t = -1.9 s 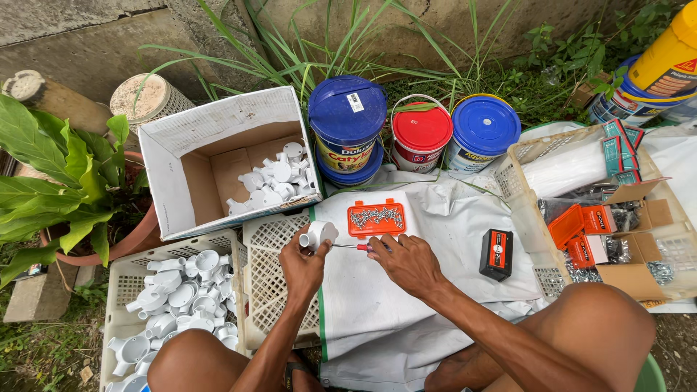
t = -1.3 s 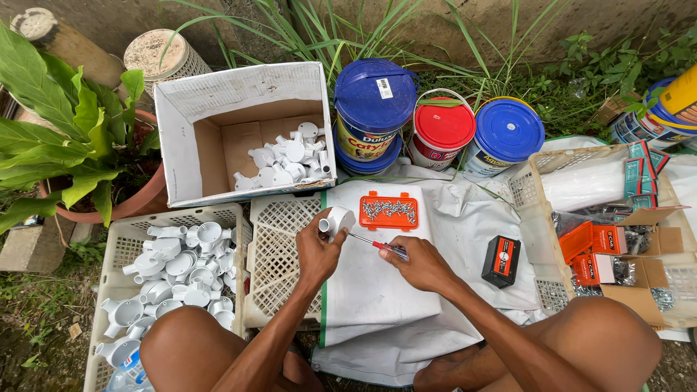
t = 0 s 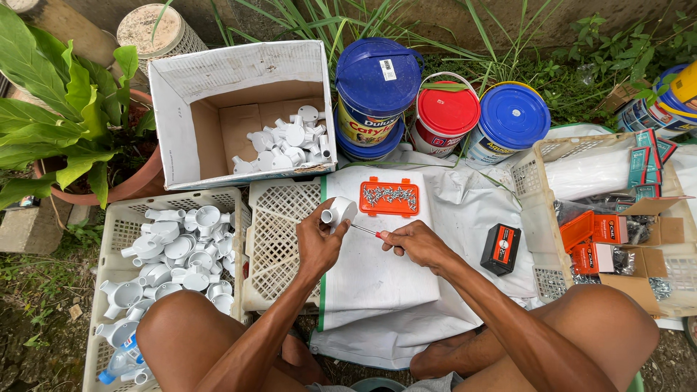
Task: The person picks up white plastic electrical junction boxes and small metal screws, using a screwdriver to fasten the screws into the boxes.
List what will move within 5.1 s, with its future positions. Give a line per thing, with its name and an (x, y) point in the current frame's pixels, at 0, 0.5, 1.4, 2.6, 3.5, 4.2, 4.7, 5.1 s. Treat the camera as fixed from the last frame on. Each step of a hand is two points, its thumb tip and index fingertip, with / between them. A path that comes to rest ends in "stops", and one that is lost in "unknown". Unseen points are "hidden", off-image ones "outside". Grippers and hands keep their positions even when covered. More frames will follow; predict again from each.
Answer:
white plastic junction box: (341, 211) (322, 211) (344, 224) (352, 232) (359, 234) (361, 234) (356, 230) (357, 229)
red and blue screwdriver: (378, 234) (394, 204) (385, 228) (385, 228) (385, 228) (385, 228) hidden hidden
left hand: (348, 224)/(336, 201) (326, 212)/(314, 197) (344, 225)/(335, 209) (354, 227)/(345, 217) (362, 233)/(352, 218) (368, 238)/(359, 222) stops
right hand: (384, 232)/(386, 249) (398, 209)/(401, 213) (394, 202)/(389, 199) (390, 205)/(389, 203) (366, 224)/(362, 210) (368, 229)/(365, 216) (371, 231)/(369, 217) (370, 231)/(371, 219)

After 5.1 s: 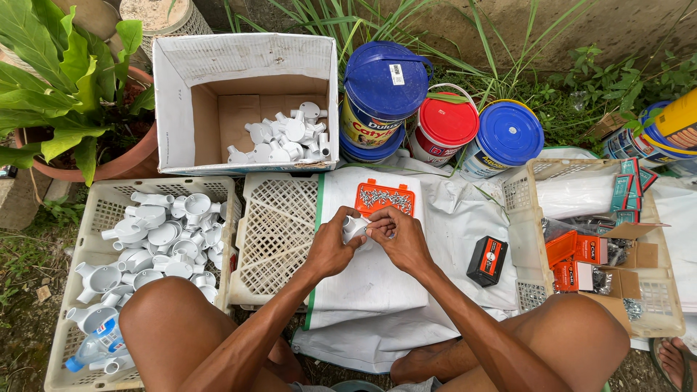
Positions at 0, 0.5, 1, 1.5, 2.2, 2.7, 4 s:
white plastic junction box: (355, 229) (357, 229) (355, 229) (354, 230) (331, 209) (336, 212) (340, 216)
left hand: (364, 240)/(359, 219) (363, 239)/(360, 219) (363, 237)/(357, 220) (360, 228)/(350, 214) (341, 218)/(329, 198) (348, 220)/(335, 199) (349, 227)/(341, 200)
right hand: (368, 232)/(370, 220) (370, 231)/(372, 221) (368, 229)/(371, 217) (393, 237)/(390, 227) (395, 232)/(397, 228) (390, 237)/(393, 230) (388, 243)/(383, 252)

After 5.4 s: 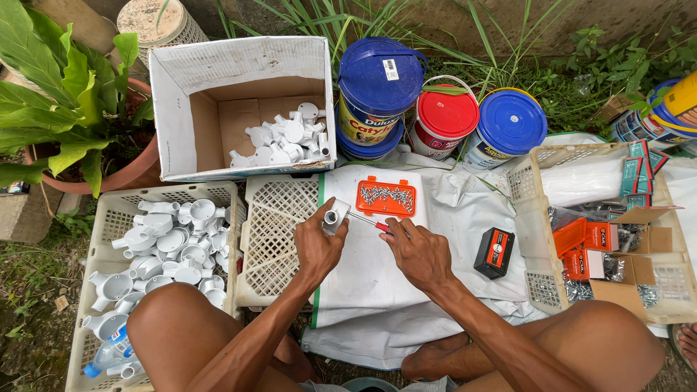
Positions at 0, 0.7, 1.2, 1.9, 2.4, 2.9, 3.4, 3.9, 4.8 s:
right hand: (384, 234)/(387, 221) (385, 230)/(391, 218) (384, 228)/(383, 248) (381, 233)/(391, 232) (385, 242)/(392, 235) (384, 231)/(386, 249) (384, 230)/(386, 217) (383, 229)/(379, 244) (381, 231)/(386, 231)

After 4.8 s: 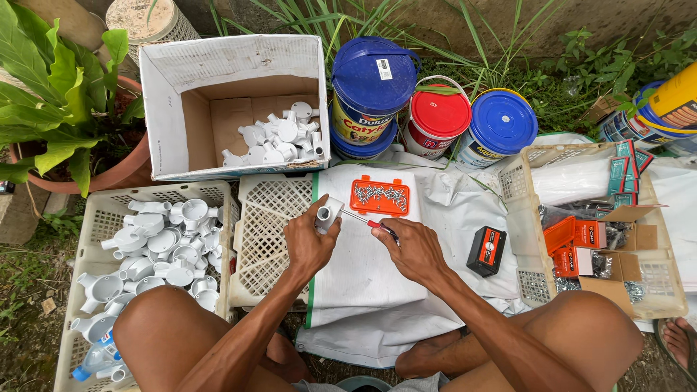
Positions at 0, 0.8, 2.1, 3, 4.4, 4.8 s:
white plastic junction box: (329, 211) (331, 217) (281, 125) stops
red and blue screwdriver: (375, 224) (373, 232) (360, 262) (359, 253) (369, 255) (369, 255)
white plastic junction box: hidden hidden hidden hidden (251, 235) (341, 225)
left hand: (337, 222)/(327, 198) (339, 230)/(330, 202) (278, 131)/(264, 120) (154, 218)/(148, 220) (256, 258)/(232, 219) (341, 244)/(338, 202)
right hand: (375, 230)/(379, 229) (378, 231)/(373, 245) (364, 270)/(363, 258) (357, 253)/(369, 245) (359, 236)/(358, 229) (353, 232)/(350, 220)

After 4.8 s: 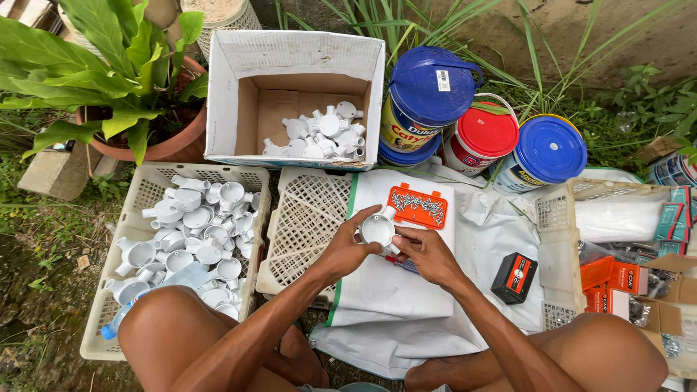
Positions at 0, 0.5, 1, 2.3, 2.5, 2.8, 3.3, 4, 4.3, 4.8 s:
white plastic junction box: (378, 230) (375, 214) (366, 225) (373, 234) stops
round white plastic lid: hidden hidden hidden hidden hidden hidden hidden (262, 200) (363, 226) (373, 233)
left hand: (380, 248)/(381, 206) (372, 213)/(358, 195) (362, 223)/(348, 204) (231, 271)/(237, 259) (245, 278)/(244, 268) (247, 261)/(248, 261) (249, 257)/(252, 266) (250, 207)/(252, 202) (347, 235)/(354, 231) (361, 252)/(372, 221)
right hand: (392, 238)/(388, 226) (426, 214)/(423, 209) (413, 215)/(410, 211) (420, 221)/(422, 221) (417, 223)/(419, 222) (419, 231)/(418, 227) (421, 233)/(421, 230) (413, 231)/(412, 219) (405, 234)/(401, 225) (397, 244)/(395, 231)

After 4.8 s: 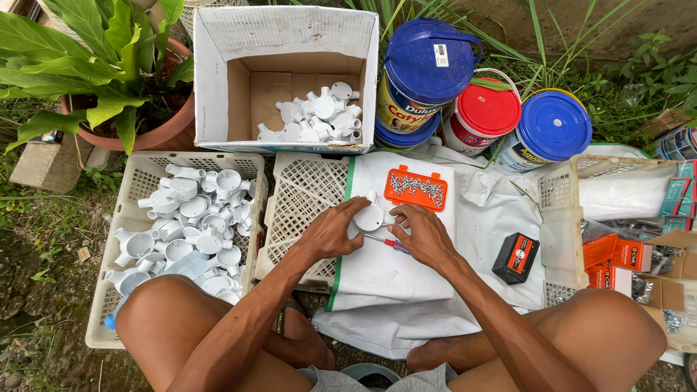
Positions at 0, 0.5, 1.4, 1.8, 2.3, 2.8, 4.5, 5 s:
white plastic junction box: (370, 218) (372, 216) (373, 217) (375, 214) (385, 215) (400, 213) (390, 215) (391, 214)
round white plastic lid: (369, 217) (370, 215) (371, 216) (375, 214) (385, 216) (403, 214) (395, 217) (394, 216)
left hand: (358, 237)/(368, 205) (365, 232)/(369, 199) (363, 232)/(369, 200) (368, 231)/(373, 197) (377, 234)/(382, 196) (139, 199)/(151, 184) unknown
right hand: (394, 228)/(392, 214) (393, 226)/(391, 214) (392, 225)/(391, 213) (382, 207)/(392, 203) (387, 212)/(394, 210) (408, 211)/(404, 209) (399, 211)/(403, 209) (399, 212)/(402, 211)

